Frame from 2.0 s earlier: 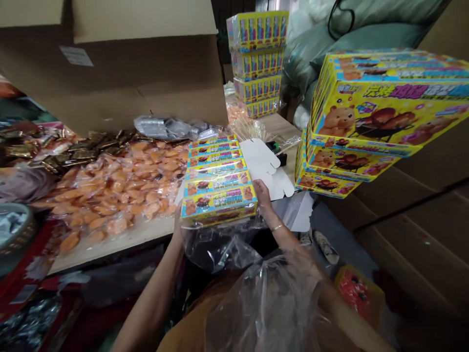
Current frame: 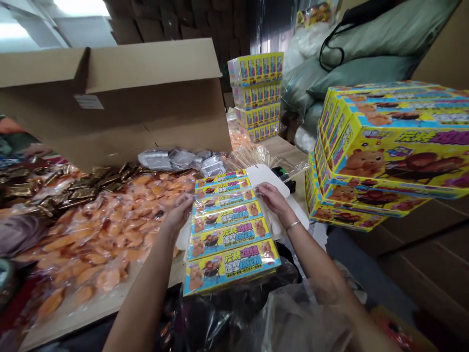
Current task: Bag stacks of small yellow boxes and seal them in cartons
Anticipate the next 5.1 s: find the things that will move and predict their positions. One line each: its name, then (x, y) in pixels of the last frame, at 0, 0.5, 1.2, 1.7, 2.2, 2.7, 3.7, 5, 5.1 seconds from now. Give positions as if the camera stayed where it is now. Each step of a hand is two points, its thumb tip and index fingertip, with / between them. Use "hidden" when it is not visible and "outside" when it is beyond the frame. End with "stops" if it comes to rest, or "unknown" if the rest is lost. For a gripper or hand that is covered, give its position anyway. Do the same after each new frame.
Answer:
bundle of yellow boxes: (229, 233) (229, 239) (252, 317) (251, 311) (229, 280) (224, 191) (260, 223) stops
clear plastic bag: (230, 244) (229, 242) (248, 288) (244, 278) (218, 213) (227, 196) (244, 201) (244, 210) (244, 210)
right hand: (258, 190)/(260, 192) (247, 183)/(251, 188) (321, 243)/(308, 231) (285, 219)/(276, 225) (237, 120)/(250, 141) (277, 174)/(279, 181) (314, 244)/(317, 238) (438, 333)/(435, 333) (401, 282)/(394, 280)

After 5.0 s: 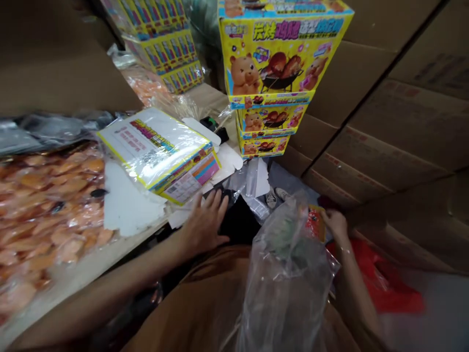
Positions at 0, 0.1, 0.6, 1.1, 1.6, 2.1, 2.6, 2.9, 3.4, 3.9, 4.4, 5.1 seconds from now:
bundle of yellow boxes: (160, 156) (160, 156) (144, 162) (137, 166) (140, 157) (135, 155) (134, 155) (136, 154) (140, 153) (147, 150) (146, 148) (141, 144)
clear plastic bag: (163, 159) (163, 159) (151, 162) (147, 165) (149, 158) (145, 157) stops
left hand: (229, 230)/(232, 196) (222, 230)/(226, 207) (165, 236)/(172, 231) (161, 208)/(166, 209) (154, 193)/(159, 194) (152, 186)/(154, 189) (150, 186)/(150, 190) (172, 176)/(169, 172) (178, 174)/(178, 164) (183, 170)/(181, 171) (186, 167)/(193, 162) (183, 167)/(190, 164)
right hand: (312, 194)/(312, 195) (294, 174)/(292, 175) (156, 167)/(158, 171) (150, 185)/(155, 186) (156, 188)/(165, 187) (157, 207)/(167, 191) (172, 170)/(180, 172) (171, 169)/(178, 173) (218, 181)/(218, 185) (196, 169)/(192, 167) (202, 158)/(202, 158) (183, 152)/(186, 148)

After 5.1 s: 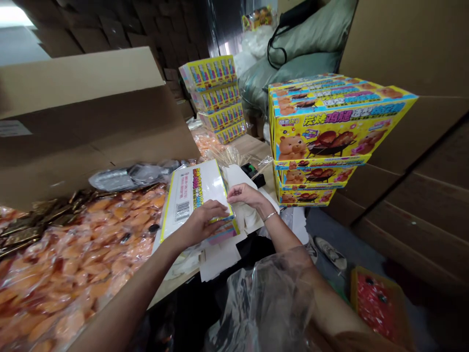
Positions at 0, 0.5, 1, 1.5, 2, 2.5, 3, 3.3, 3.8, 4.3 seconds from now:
bundle of yellow boxes: (198, 203) (195, 202) (194, 201) (187, 206) (187, 205) (190, 206) (193, 203) (190, 206) (186, 206) (191, 205)
clear plastic bag: (198, 205) (195, 204) (195, 204) (190, 207) (188, 207) (191, 208) (194, 205) (189, 209) (187, 208) (193, 206)
left hand: (225, 220)/(231, 218) (225, 220)/(230, 219) (227, 219)/(229, 217) (179, 261)/(181, 255) (187, 289)/(168, 262) (157, 284)/(162, 279) (152, 286)/(154, 283) (138, 283)/(137, 288) outside (168, 276)/(174, 277)
right hand: (226, 203)/(228, 198) (217, 200)/(227, 195) (219, 198)/(223, 198) (174, 227)/(181, 224) (162, 240)/(164, 238) (167, 239)/(157, 240) (167, 241)/(163, 245) (161, 250)/(166, 254) (162, 264)/(181, 259) (171, 260)/(179, 258)

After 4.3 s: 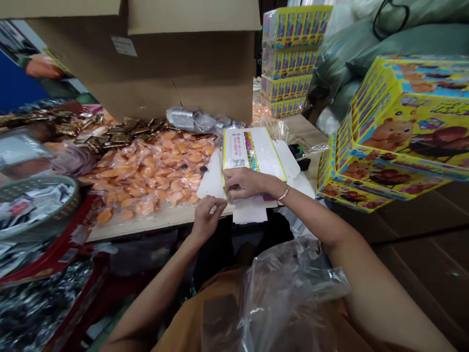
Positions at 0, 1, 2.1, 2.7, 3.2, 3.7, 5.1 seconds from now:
left hand: (222, 205)/(224, 208) (228, 181)/(229, 185) (235, 204)/(231, 194) (247, 201)/(245, 203) (242, 196)/(244, 200) (243, 187)/(240, 194) (213, 199)/(217, 202)
right hand: (228, 195)/(232, 196) (248, 202)/(248, 196) (252, 196)/(251, 196) (251, 195)/(251, 195) (250, 193)/(251, 194) (247, 184)/(249, 185) (242, 183)/(246, 183)

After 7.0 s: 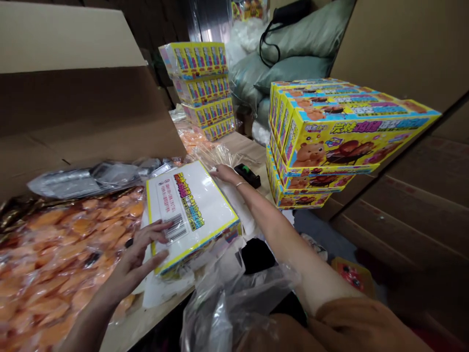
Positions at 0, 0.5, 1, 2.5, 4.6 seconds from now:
bundle of yellow boxes: (189, 215) (195, 210) (195, 208) (199, 208) (189, 143)
clear plastic bag: (189, 217) (193, 213) (190, 214) (193, 215) (189, 144)
left hand: (164, 249)/(166, 244) (170, 246)/(163, 249) (169, 243)/(166, 245) (170, 243)/(172, 234) unknown

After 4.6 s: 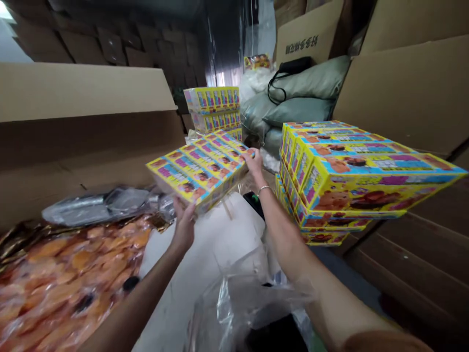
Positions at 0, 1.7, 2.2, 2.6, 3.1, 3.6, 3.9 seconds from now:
bundle of yellow boxes: (202, 171) (246, 171) stops
clear plastic bag: (202, 173) (243, 165) stops
bundle of yellow boxes: (359, 168) (345, 155) (230, 229) (206, 310) stops
clear plastic bag: (242, 313) (242, 313) (242, 313) (242, 313) (279, 323) (315, 311) (289, 309)
right hand: (243, 154)/(249, 148) (415, 136)/(372, 148) (284, 251)/(265, 237) outside/(278, 335) outside (361, 279)/(372, 296) (351, 333)/(338, 306)

